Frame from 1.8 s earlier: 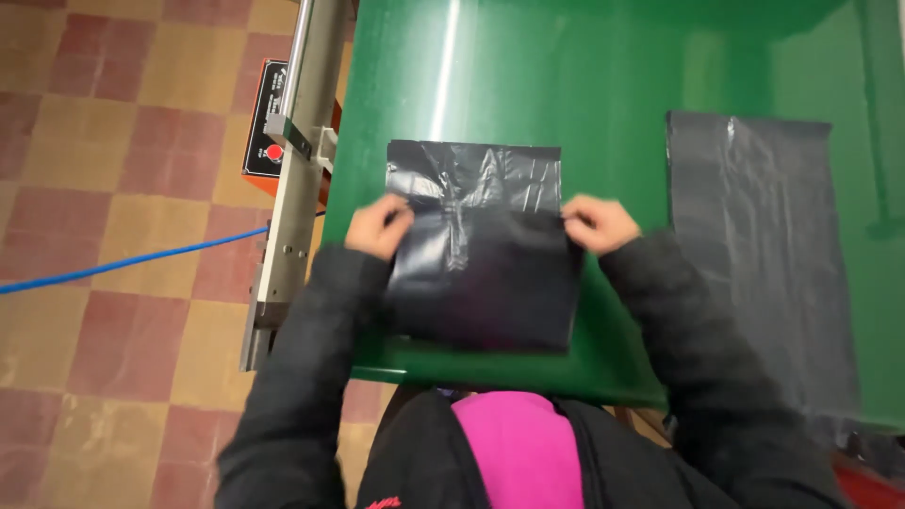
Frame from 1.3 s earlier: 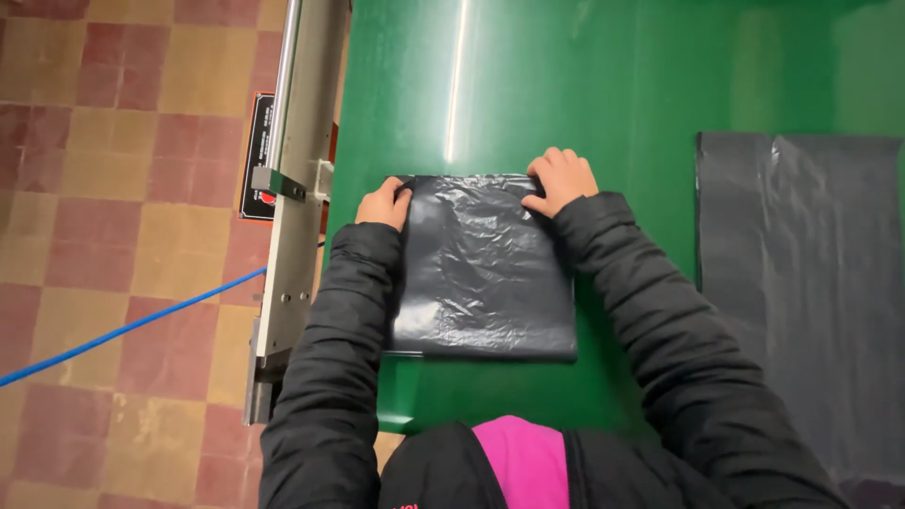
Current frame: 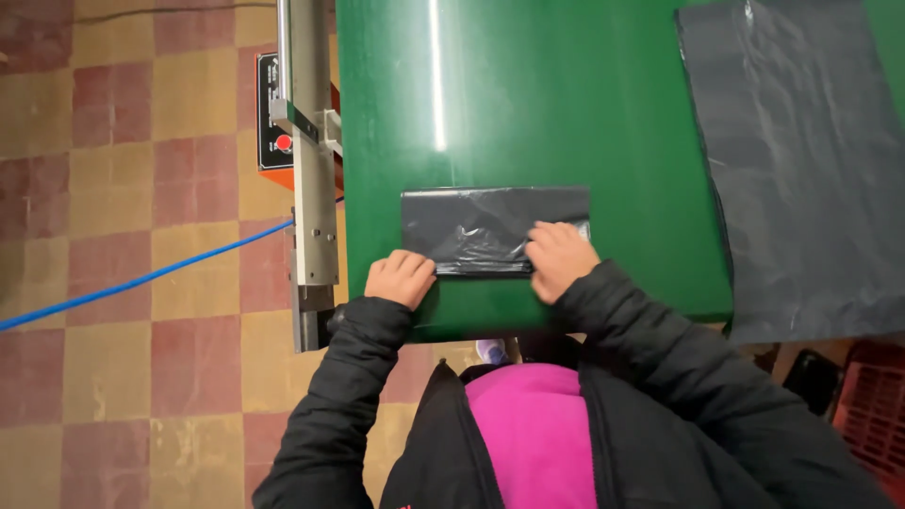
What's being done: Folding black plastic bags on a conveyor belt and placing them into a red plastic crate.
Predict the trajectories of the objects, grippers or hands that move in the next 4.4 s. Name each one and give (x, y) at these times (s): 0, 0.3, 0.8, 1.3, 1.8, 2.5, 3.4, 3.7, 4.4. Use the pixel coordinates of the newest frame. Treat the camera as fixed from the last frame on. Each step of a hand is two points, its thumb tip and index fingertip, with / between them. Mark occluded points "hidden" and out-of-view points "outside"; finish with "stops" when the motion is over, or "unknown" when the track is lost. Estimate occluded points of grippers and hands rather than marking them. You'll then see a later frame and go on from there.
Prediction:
black plastic bag: (495, 230) (548, 230) (567, 222) (540, 230) stops
black plastic bag: (799, 163) (799, 163) (799, 163) (823, 184) (788, 204) (741, 128) (778, 134) (787, 149) (805, 174)
left hand: (430, 277)/(431, 263) (520, 293)/(517, 284) (537, 199)/(520, 202) (753, 328)/(799, 312) (852, 287)/(853, 272) (680, 53)/(664, 50) (738, 173)/(726, 126) (713, 214)/(709, 209) (819, 134)/(790, 121)
right hand: (538, 268)/(526, 248) (519, 301)/(499, 288) (596, 236)/(582, 235) (736, 357)/(737, 338) outside (853, 13)/outside (878, 169)/(876, 160) (776, 219)/(773, 185) (828, 201)/(826, 200)

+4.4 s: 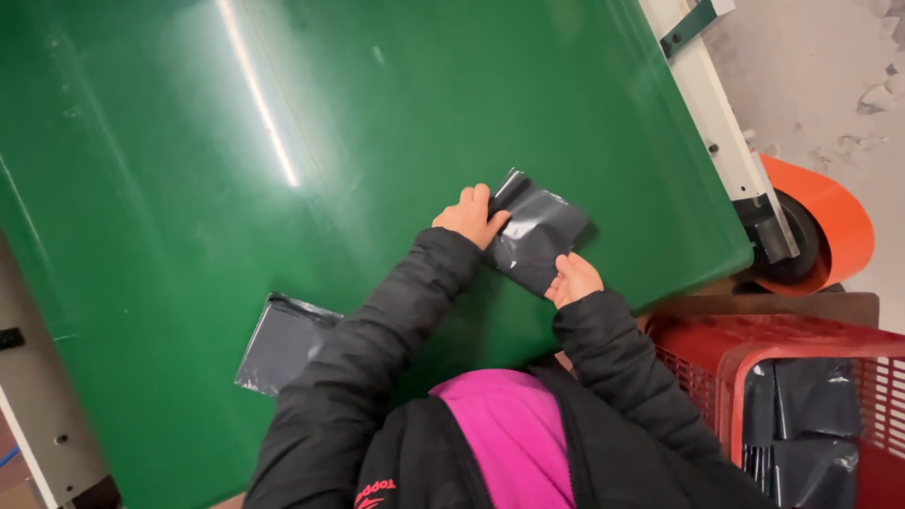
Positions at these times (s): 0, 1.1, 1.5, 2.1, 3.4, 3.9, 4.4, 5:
black plastic bag: (286, 344) (344, 333) (329, 342) (692, 441) hidden hidden hidden hidden
black plastic bag: (534, 233) (349, 303) (331, 330) (728, 460) hidden hidden hidden hidden
black plastic bag: hidden hidden hidden hidden (169, 278) (168, 294) (197, 272) (202, 245)
left hand: (507, 212)/(485, 202) (299, 317)/(266, 301) (308, 326)/(291, 306) (466, 424)/(473, 413) (369, 440)/(359, 408) (181, 462)/(171, 449) (88, 266)/(93, 259) (90, 206)/(67, 204)
right hand: (558, 255)/(556, 254) (356, 322)/(364, 298) (330, 353)/(328, 297) (731, 482)/(717, 496) (448, 441)/(451, 403) (335, 409)/(327, 401) (271, 208)/(274, 198) (229, 161)/(226, 138)

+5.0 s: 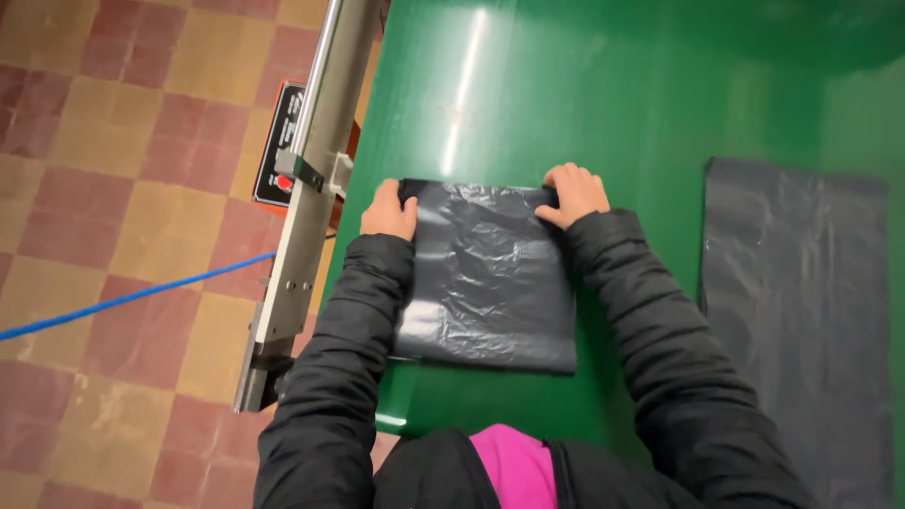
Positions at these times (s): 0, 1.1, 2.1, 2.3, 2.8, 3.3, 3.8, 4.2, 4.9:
black plastic bag: (488, 276) (508, 318) (550, 338) (529, 328) stops
black plastic bag: (799, 325) (799, 325) (799, 325) (799, 325) (773, 347) (696, 285) (697, 289) (725, 308) (754, 350)
left hand: (416, 199)/(397, 187) (435, 349)/(435, 345) (533, 327)/(510, 316) (649, 452)/(662, 432) outside (701, 214)/(680, 198) (763, 278)/(730, 252) (672, 253)/(698, 269) (805, 404)/(776, 395)
right hand: (538, 206)/(547, 185) (502, 373)/(491, 347) (582, 388)/(570, 383) (644, 481)/(631, 471) outside (868, 267)/(889, 253) (840, 245)/(848, 231) (877, 399)/(882, 395) (755, 437)/(746, 414)

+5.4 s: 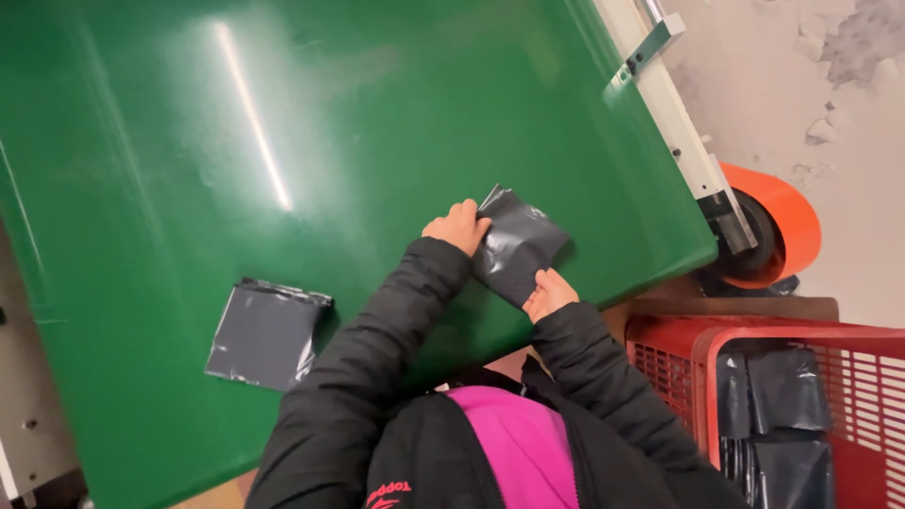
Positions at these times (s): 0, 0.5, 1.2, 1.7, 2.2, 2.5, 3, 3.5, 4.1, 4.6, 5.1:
black plastic bag: (269, 334) (269, 334) (273, 313) (314, 379) (686, 443) (645, 402) hidden hidden hidden hidden hidden
black plastic bag: (519, 247) (436, 297) (288, 288) (313, 361) (703, 447) (658, 402) hidden hidden hidden hidden hidden
black plastic bag: hidden hidden hidden hidden hidden hidden (136, 164) (136, 164) (108, 347) (196, 300) (193, 292)
left hand: (488, 220)/(469, 214) (379, 327)/(356, 318) (243, 290)/(211, 276) (309, 374)/(310, 355) (467, 413)/(475, 402) (467, 428)/(472, 419) (427, 449)/(429, 439) (258, 465)/(236, 428) (157, 494)/(150, 485) (89, 255)/(85, 248) (95, 239)/(68, 228)
right hand: (538, 271)/(531, 258) (438, 312)/(442, 279) (272, 316)/(300, 269) (337, 386)/(337, 340) (714, 474)/(733, 468) (677, 425)/(683, 424) (727, 431)/(751, 429) (291, 466)/(271, 420) (316, 432)/(309, 424) (246, 218)/(252, 210) (245, 220)/(248, 200)

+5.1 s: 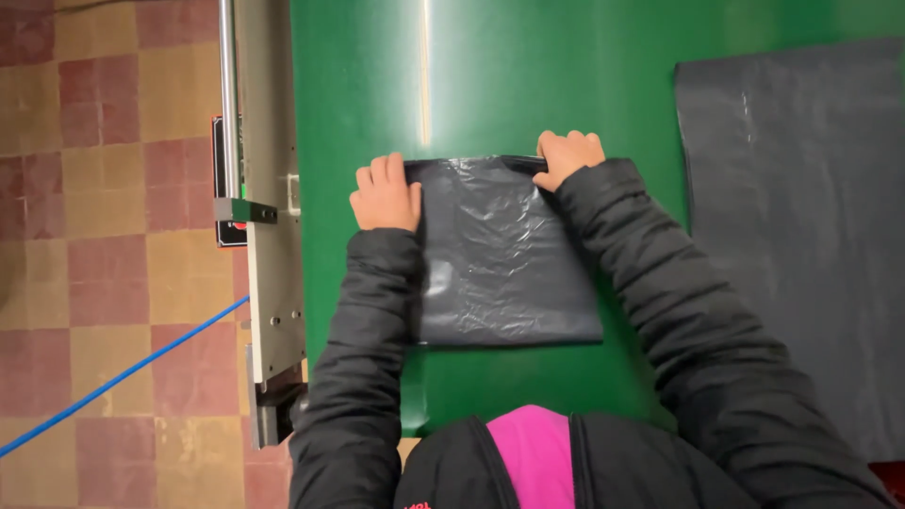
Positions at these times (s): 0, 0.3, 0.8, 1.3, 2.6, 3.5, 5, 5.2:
black plastic bag: (502, 252) (490, 262) (495, 303) (548, 325) (547, 315) stops
black plastic bag: (806, 240) (806, 240) (806, 240) (806, 240) (826, 291) (726, 236) (832, 280) (841, 281)
left hand: (422, 178)/(403, 164) (420, 219)/(466, 226) (413, 305)/(390, 269) (507, 370)/(495, 360) (815, 426)/(816, 411) (682, 176)/(657, 155) (806, 222)/(802, 263) (822, 251)/(790, 241)
right hand: (536, 176)/(545, 155) (537, 213)/(533, 199) (552, 321)/(547, 320) (523, 374)/(504, 356) outside (786, 158)/(794, 140) (828, 329)/(817, 318) (860, 319)/(839, 300)

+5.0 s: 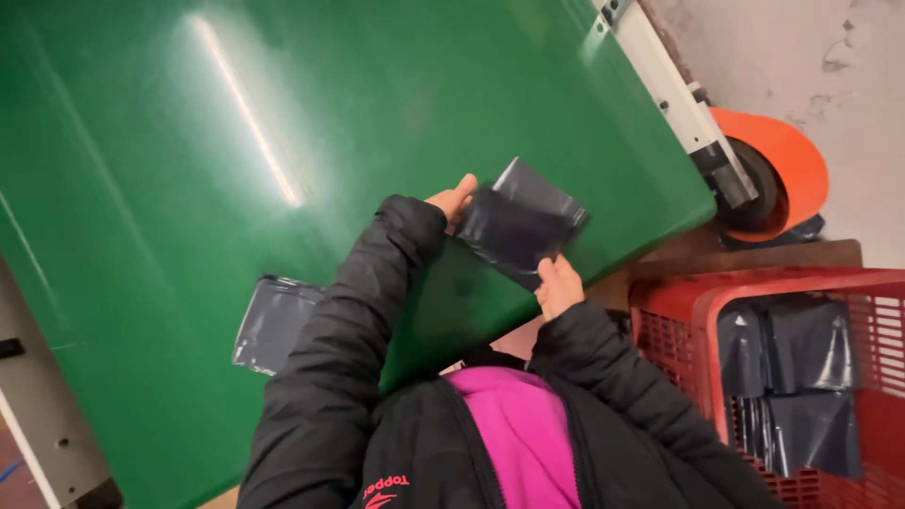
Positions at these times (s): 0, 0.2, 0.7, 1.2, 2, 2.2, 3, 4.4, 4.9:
black plastic bag: (276, 325) (276, 325) (276, 325) (321, 301) (330, 342) (376, 349) (580, 413) hidden hidden
black plastic bag: (522, 222) (525, 220) (535, 234) (318, 281) (331, 331) (381, 343) (601, 416) hidden hidden
black plastic bag: hidden hidden hidden hidden hidden hidden hidden (170, 242) (177, 288)
left hand: (473, 181)/(490, 214) (490, 199)/(471, 200) (520, 216)/(501, 212) (274, 269)/(253, 273) (324, 314)/(312, 299) (358, 349)/(364, 326) (459, 393)/(467, 381) (164, 420)/(158, 411) (60, 295)/(64, 294)
right hand: (541, 262)/(534, 257) (550, 246)/(537, 236) (568, 250)/(565, 241) (354, 293)/(356, 264) (342, 332)/(348, 273) (393, 356)/(389, 308) (601, 437)/(595, 450) (311, 368)/(299, 361) (271, 225)/(272, 219)

